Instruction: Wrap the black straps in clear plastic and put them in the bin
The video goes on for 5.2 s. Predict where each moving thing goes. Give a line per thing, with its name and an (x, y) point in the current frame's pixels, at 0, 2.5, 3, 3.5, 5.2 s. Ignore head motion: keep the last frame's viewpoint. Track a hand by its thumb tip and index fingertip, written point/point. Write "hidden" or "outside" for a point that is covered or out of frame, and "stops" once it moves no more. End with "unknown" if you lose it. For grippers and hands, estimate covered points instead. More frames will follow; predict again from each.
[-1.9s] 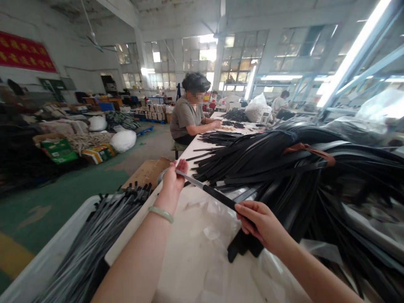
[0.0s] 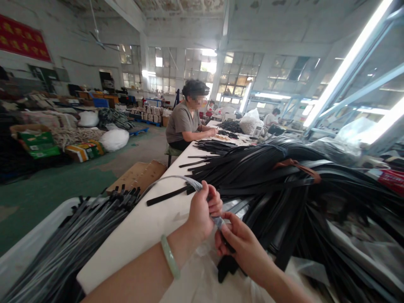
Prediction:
right hand: (222, 222)/(218, 222) (236, 228)/(233, 224) (234, 221)/(231, 221) (280, 190)/(271, 191) (227, 229)/(219, 211)

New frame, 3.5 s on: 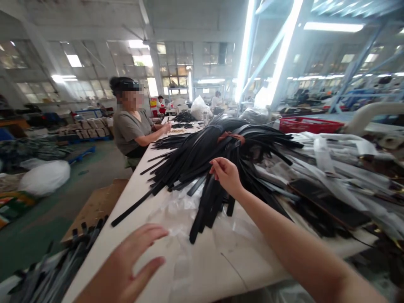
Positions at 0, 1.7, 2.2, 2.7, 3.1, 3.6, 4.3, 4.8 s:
clear plastic sleeve: hidden hidden hidden hidden (200, 191) (186, 202) (176, 213) (169, 216)
right hand: (213, 162)/(210, 165) (188, 208)/(180, 198) (177, 228)/(167, 213) (187, 205)/(181, 192) (200, 172)/(191, 178) (188, 191)/(199, 197) (191, 212)/(190, 206) (209, 171)/(204, 172)

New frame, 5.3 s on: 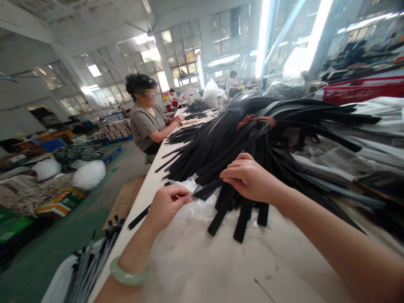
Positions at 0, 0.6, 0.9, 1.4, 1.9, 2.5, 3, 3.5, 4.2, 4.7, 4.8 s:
black strap: (218, 184) (211, 198) (215, 189) (216, 189) (216, 195) (218, 194) (216, 196) (217, 199) (210, 210) (207, 218) (201, 233)
clear plastic sleeve: (180, 223) (196, 226) (193, 216) (183, 229) (180, 245) (160, 260) (164, 260) (109, 281) (162, 264) outside outside
left hand: (193, 198)/(193, 197) (207, 201)/(206, 212) (206, 193)/(201, 204) (219, 186)/(206, 196) (221, 200)/(213, 214) (212, 205)/(207, 221) (201, 203)/(205, 211) (119, 269)/(114, 260) (217, 220)/(206, 241) (200, 228)/(198, 246) (190, 245)/(188, 262)
right hand: (226, 179)/(223, 184) (214, 202)/(217, 206) (220, 182)/(225, 185) (222, 178)/(225, 184) (221, 184)/(223, 190) (222, 178)/(226, 186) (222, 182)/(227, 191) (223, 183)/(229, 192) (214, 196)/(221, 202) (211, 209)/(218, 217) (209, 217)/(216, 223)

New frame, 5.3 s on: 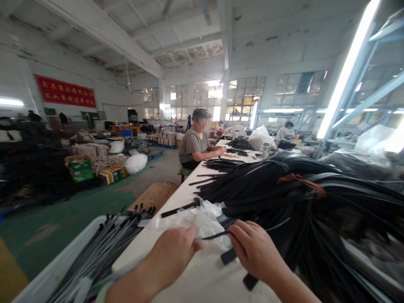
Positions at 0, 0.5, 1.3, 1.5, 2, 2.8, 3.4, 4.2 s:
black strap: (208, 237) (205, 239) (185, 246) (171, 247) (157, 270) (194, 241) (186, 252) (186, 269)
clear plastic sleeve: (120, 274) (128, 259) (119, 269) (115, 270) (116, 280) (123, 285) (160, 268) (174, 276)
left hand: (200, 245)/(195, 247) (203, 246)/(195, 238) (213, 249)/(203, 243) (217, 254)/(205, 245) (215, 253)/(217, 217) (62, 291)/(68, 285) (188, 258)/(180, 264) (187, 273)/(183, 289)
right hand: (231, 236)/(229, 243) (232, 240)/(217, 233) (228, 250)/(216, 244) (229, 251)/(217, 246) (222, 260)/(213, 257) (250, 227)/(239, 221) (220, 262)/(213, 247) (219, 264)/(215, 269)

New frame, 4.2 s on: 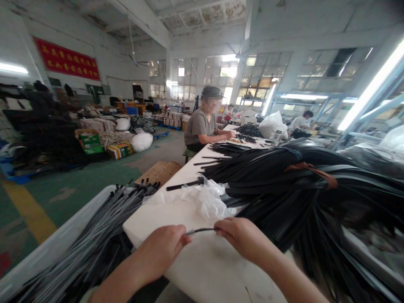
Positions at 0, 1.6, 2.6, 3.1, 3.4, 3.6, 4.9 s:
clear plastic sleeve: hidden hidden (164, 194) (110, 210) (58, 227) (7, 242) (111, 248)
right hand: (218, 232)/(214, 236) (230, 213)/(227, 197) (213, 228)/(210, 207) (215, 228)/(215, 207) stops

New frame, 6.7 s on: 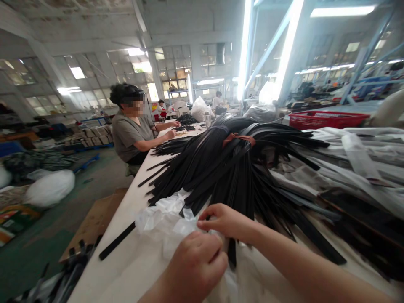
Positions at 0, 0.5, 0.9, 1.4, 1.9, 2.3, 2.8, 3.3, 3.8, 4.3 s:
clear plastic sleeve: (221, 252) (227, 249) (210, 240) (202, 230) (201, 212) (190, 247) (190, 249) (188, 251) (192, 269) (180, 295)
black strap: hidden hidden hidden hidden hidden (224, 179) (224, 184) (219, 189) (221, 191) (214, 202)
left hand: (223, 253)/(217, 264) (219, 253)/(228, 265) (193, 224)/(198, 216) (181, 205)/(178, 209) (192, 218)/(194, 220) (195, 220)/(197, 226) (195, 220)/(196, 228) (201, 220)/(203, 235) (209, 228)/(207, 247) (207, 227)/(205, 240)
right hand: (197, 226)/(198, 225) (200, 224)/(201, 215) (199, 213)/(199, 217) (202, 194)/(205, 204) (207, 193)/(208, 191) (214, 190)/(217, 188) (214, 195)/(213, 194) (204, 218)/(202, 218) (203, 209)/(197, 211) (201, 216)/(189, 215)

